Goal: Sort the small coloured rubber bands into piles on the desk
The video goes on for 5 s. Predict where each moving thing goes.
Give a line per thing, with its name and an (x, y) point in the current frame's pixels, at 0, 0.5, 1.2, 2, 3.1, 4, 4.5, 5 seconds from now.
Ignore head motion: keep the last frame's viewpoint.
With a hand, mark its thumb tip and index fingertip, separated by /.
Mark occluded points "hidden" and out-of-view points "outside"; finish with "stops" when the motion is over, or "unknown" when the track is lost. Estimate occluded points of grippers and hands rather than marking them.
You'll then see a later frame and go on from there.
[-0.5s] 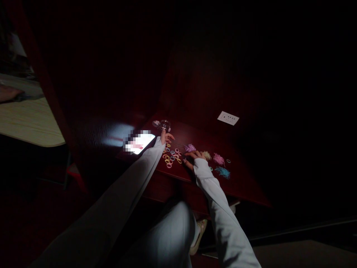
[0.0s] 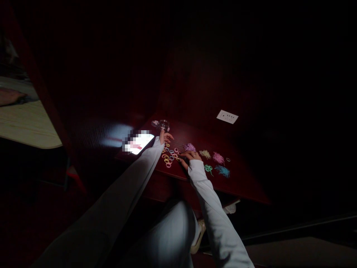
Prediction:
right hand: (180, 159)/(179, 156) (176, 156)/(174, 156) (174, 155)/(174, 156) (182, 151)/(182, 152) (176, 156)/(174, 153) (178, 159)/(178, 160) (179, 151)/(180, 152) (177, 150)/(177, 149)

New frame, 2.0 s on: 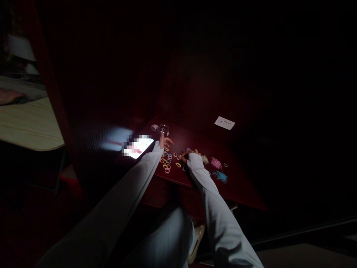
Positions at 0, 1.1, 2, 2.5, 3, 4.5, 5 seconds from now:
left hand: (163, 131)/(171, 143) (163, 131)/(171, 143) (172, 134)/(171, 143) stops
right hand: (181, 156)/(181, 157) (175, 161)/(173, 158) (177, 164)/(177, 165) (178, 156)/(179, 157) (176, 155)/(176, 154) (229, 179)/(233, 182) unknown

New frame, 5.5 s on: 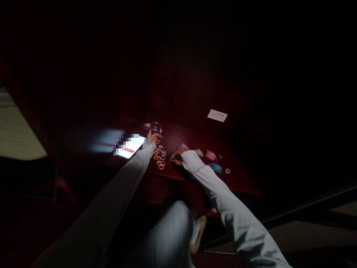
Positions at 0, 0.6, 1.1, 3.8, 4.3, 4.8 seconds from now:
yellow rubber band: (171, 162) (161, 161) (171, 161) stops
right hand: (174, 160)/(172, 160) (163, 163)/(165, 165) (164, 153)/(165, 153) (225, 168)/(231, 173) (229, 168)/(228, 169) (222, 170)/(223, 170)

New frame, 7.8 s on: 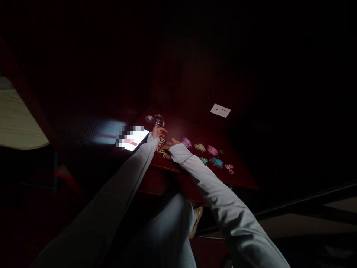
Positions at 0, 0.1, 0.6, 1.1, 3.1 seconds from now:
yellow rubber band: (165, 156) (165, 156) (168, 154) (169, 154) (183, 132)
right hand: (164, 155)/(161, 153) (164, 155)/(161, 153) (167, 154)/(167, 154) (168, 153)/(171, 153) (163, 142)/(162, 141)

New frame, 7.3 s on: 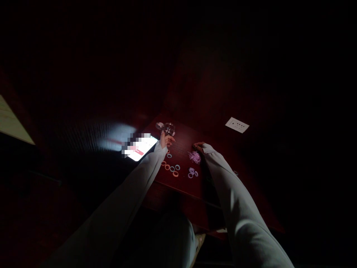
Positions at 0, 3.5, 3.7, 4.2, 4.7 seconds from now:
orange rubber band: (175, 173) (175, 173) (175, 173) (172, 168) (167, 165)
left hand: (164, 128)/(171, 138) (167, 128)/(172, 140) (167, 128)/(173, 140) (171, 131)/(179, 143) (169, 129)/(174, 140)
right hand: (195, 145)/(193, 144) (211, 147)/(212, 150) (189, 159)/(188, 160) (173, 167)/(174, 163) (162, 167)/(165, 158)

